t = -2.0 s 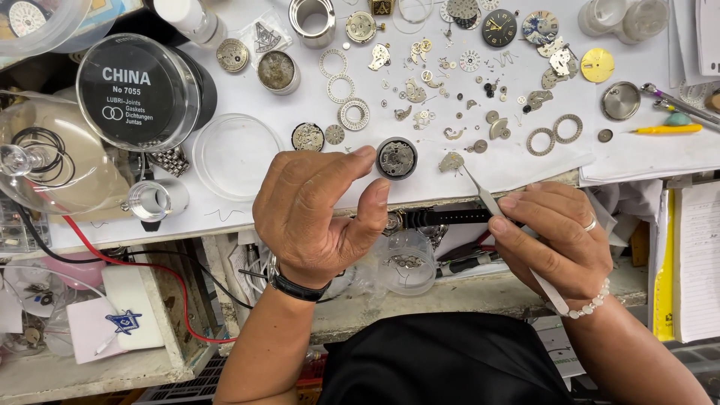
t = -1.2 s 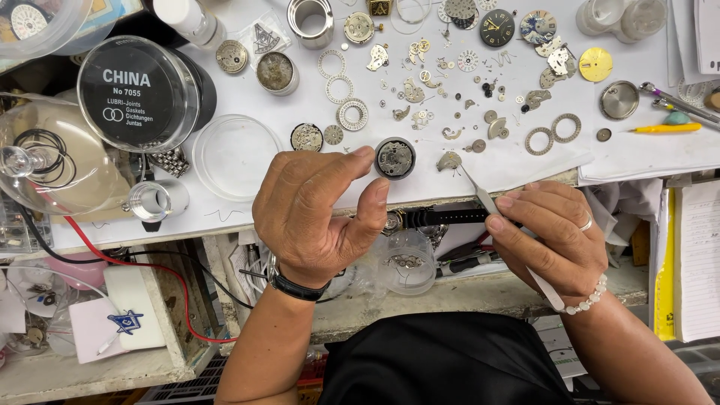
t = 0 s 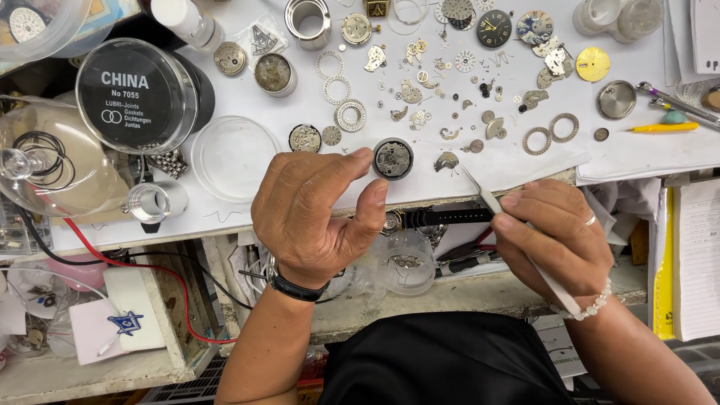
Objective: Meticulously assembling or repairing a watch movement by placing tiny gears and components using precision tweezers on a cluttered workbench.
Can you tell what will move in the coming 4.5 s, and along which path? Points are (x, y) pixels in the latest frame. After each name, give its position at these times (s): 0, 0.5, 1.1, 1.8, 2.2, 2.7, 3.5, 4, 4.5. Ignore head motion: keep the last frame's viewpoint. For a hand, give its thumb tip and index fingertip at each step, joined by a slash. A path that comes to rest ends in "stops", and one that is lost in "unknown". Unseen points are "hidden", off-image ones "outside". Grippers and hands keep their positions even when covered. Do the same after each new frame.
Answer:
steel precision tweezers: (520, 241) (516, 236) (508, 247) (523, 234) (522, 237) (566, 214) (531, 191) stops
small metal watch bridge plate: (447, 161) (440, 156) (432, 159) (435, 160) stops
left hand: (376, 180)/(362, 158) (380, 181)/(363, 157) (381, 178)/(363, 157) (380, 178)/(363, 157) (382, 178)/(365, 157) (383, 178)/(366, 157) (395, 183)/(369, 155) stops
right hand: (499, 215)/(501, 221) (495, 206)/(492, 213) (483, 226)/(489, 227) (498, 210)/(503, 212) (486, 204)/(491, 206) (539, 194)/(558, 177) (510, 168)/(519, 163) (512, 165)/(520, 166) (511, 167)/(512, 171)

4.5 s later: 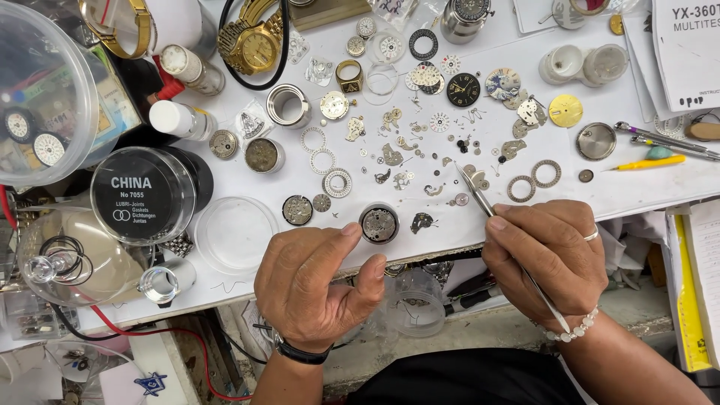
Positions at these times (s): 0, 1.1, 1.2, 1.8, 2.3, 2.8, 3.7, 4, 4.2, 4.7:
steel precision tweezers: (514, 249) (517, 247) (517, 248) (519, 252) (493, 294) stops
right hand: (495, 220)/(496, 227) (500, 216)/(503, 222) (499, 215)/(503, 222) (502, 222)/(502, 232) (473, 286)/(478, 286) stops

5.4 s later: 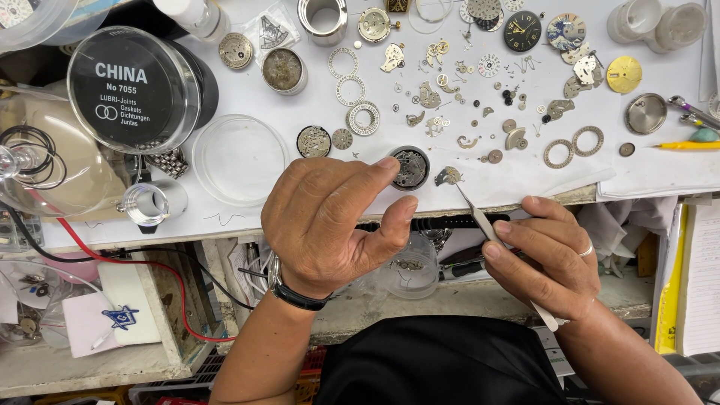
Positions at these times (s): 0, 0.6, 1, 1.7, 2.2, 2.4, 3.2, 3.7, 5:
steel precision tweezers: (507, 256) (507, 258) (506, 257) (508, 257) (507, 256) (507, 256) (526, 263) (525, 264) (554, 255)
left hand: (405, 196)/(389, 167) (405, 197)/(389, 168) (405, 197)/(389, 167) (407, 198)/(387, 169) (407, 196)/(387, 167) (408, 197)/(388, 167) (407, 197)/(390, 167) (408, 197)/(389, 167) (455, 219)/(434, 183)
right hand: (490, 247)/(491, 249) (490, 249)/(491, 248) (489, 249)/(490, 248) (488, 247)/(492, 249) (489, 250)/(491, 250) (489, 248)/(490, 250) (498, 245)/(512, 243) (498, 242)/(515, 243) (521, 232)/(524, 219)

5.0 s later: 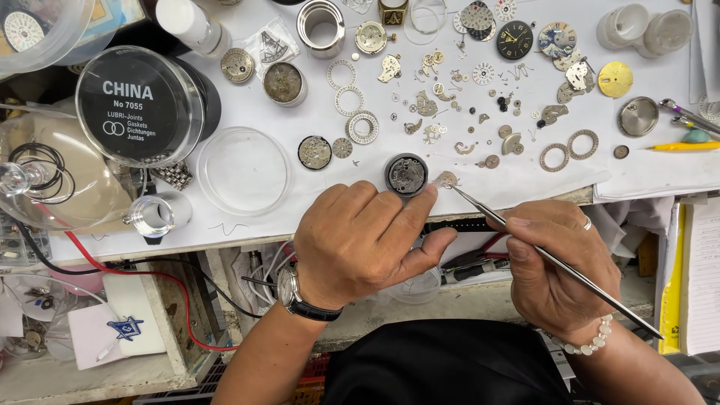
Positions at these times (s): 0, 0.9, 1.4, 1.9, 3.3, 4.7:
steel precision tweezers: (551, 259) (556, 262) (557, 263) (509, 284) (561, 249) (505, 266)
right hand: (519, 237)/(521, 224) (523, 239)/(523, 227) (522, 241)/(523, 228) (486, 269)/(494, 262) (520, 228)/(530, 219) (488, 257)/(491, 256)

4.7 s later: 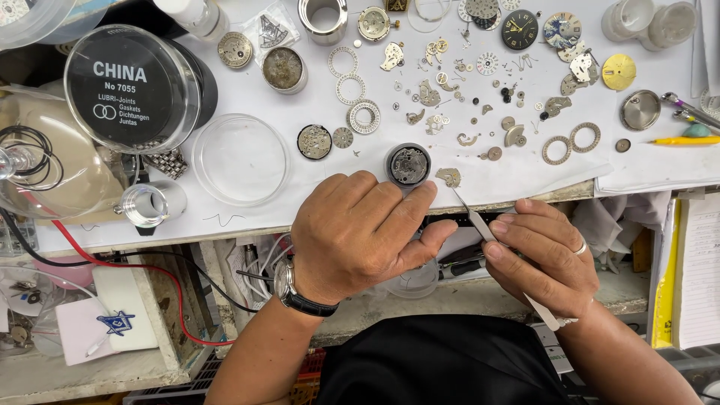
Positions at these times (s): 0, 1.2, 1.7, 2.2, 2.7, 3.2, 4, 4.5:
steel precision tweezers: (506, 259) (520, 265) (539, 250) (555, 255) (562, 261) (505, 253) (503, 252) (531, 257)
right hand: (489, 250)/(492, 249) (496, 240)/(506, 245) (511, 226)/(526, 224) (517, 225)/(530, 222) (526, 239)/(540, 230) (489, 237)/(493, 233) (490, 228)/(487, 230) (514, 252)/(531, 237)

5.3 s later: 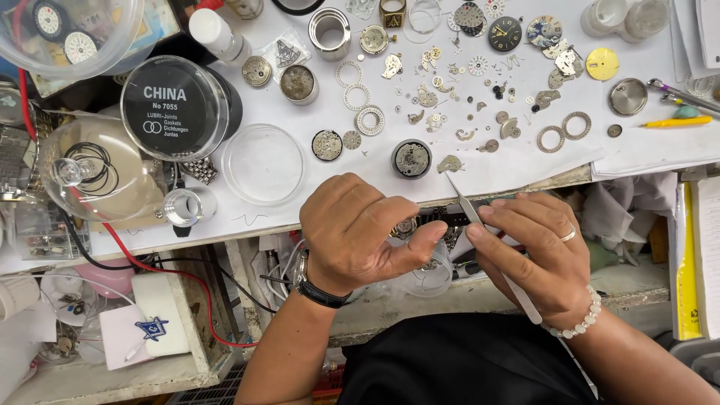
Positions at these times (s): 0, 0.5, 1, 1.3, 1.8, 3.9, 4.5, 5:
steel precision tweezers: (493, 247) (510, 276) (428, 300) (406, 275) (402, 248) (387, 243) stops
yellow-handled fine-tipped tool: (676, 121) (676, 121) (685, 121) (709, 116) (681, 118) (555, 203) (475, 206) (470, 203)
left hand: (442, 223)/(410, 211) (481, 259)/(506, 250) (436, 238)/(445, 247) (433, 225)/(433, 229) (424, 218)/(422, 220) (402, 218)/(405, 220) stops
right hand: (480, 233)/(472, 228) (494, 286)/(496, 271) (664, 116)/(676, 111) (700, 105)/(706, 100) (682, 108)/(684, 112) (556, 186)/(561, 187) (470, 204)/(474, 203) (466, 202)/(469, 200)

